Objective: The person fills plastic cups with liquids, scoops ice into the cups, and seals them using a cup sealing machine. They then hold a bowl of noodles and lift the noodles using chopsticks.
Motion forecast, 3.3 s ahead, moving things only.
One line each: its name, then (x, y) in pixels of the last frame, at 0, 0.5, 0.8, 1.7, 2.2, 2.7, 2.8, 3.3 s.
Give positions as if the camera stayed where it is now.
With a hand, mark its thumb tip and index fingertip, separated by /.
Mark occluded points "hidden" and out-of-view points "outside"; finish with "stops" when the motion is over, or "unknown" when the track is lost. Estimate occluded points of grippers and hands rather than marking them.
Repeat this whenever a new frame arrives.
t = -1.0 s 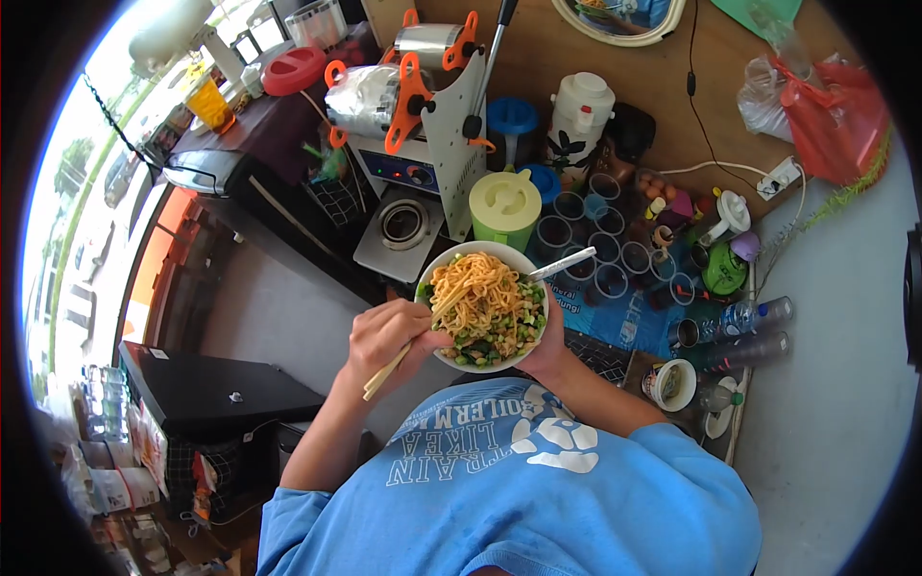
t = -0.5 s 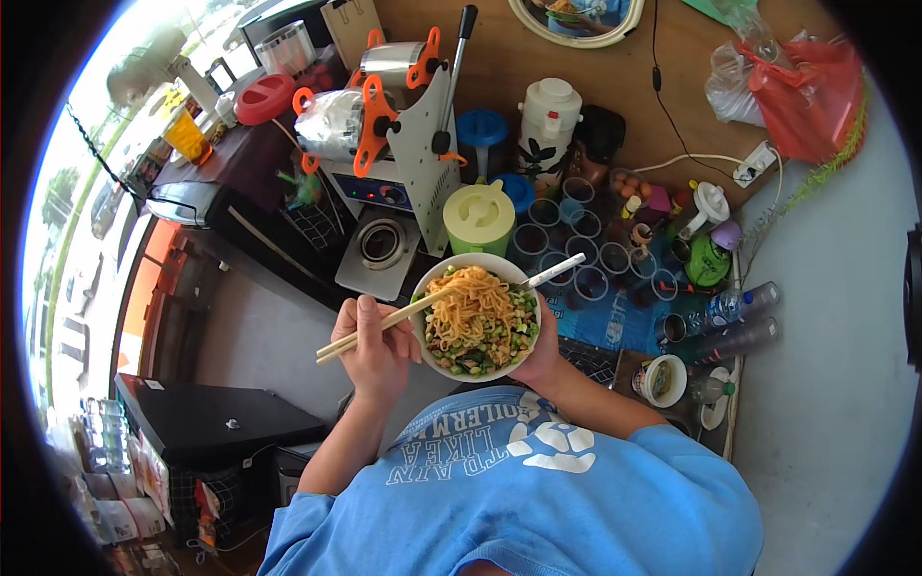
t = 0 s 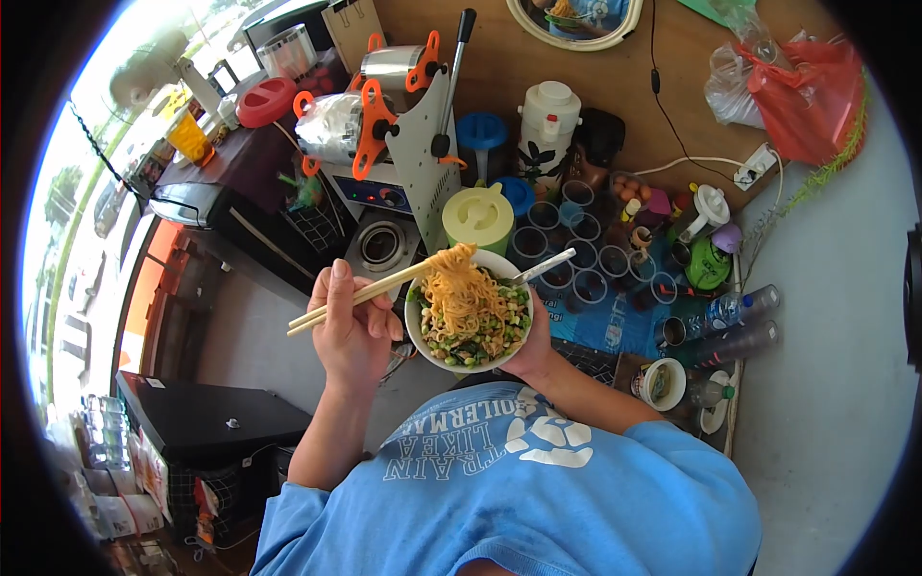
white bowl of noodles and greens: (470, 312) (470, 300) (461, 296) (454, 299) (457, 306) (461, 312) (463, 315) (466, 318)
pair of wooden chopsticks: (375, 289) (381, 358) (383, 358) (359, 313) (358, 310) (356, 307) (357, 304) (359, 293)
metal spoon: (543, 266) (541, 260) (531, 254) (526, 254) (530, 262) (533, 270) stops
left hand: (332, 264)/(354, 286) (423, 330)/(404, 330) (426, 332)/(401, 330) (342, 283)/(358, 301) (339, 278)/(356, 292) (331, 276)/(352, 291) (329, 273)/(352, 288) (324, 260)/(353, 277)
right hand: (519, 279)/(473, 266) (520, 272)/(476, 260) (511, 267)/(468, 256) (501, 269)/(459, 259) (507, 277)/(465, 268) (510, 285)/(470, 276) stops

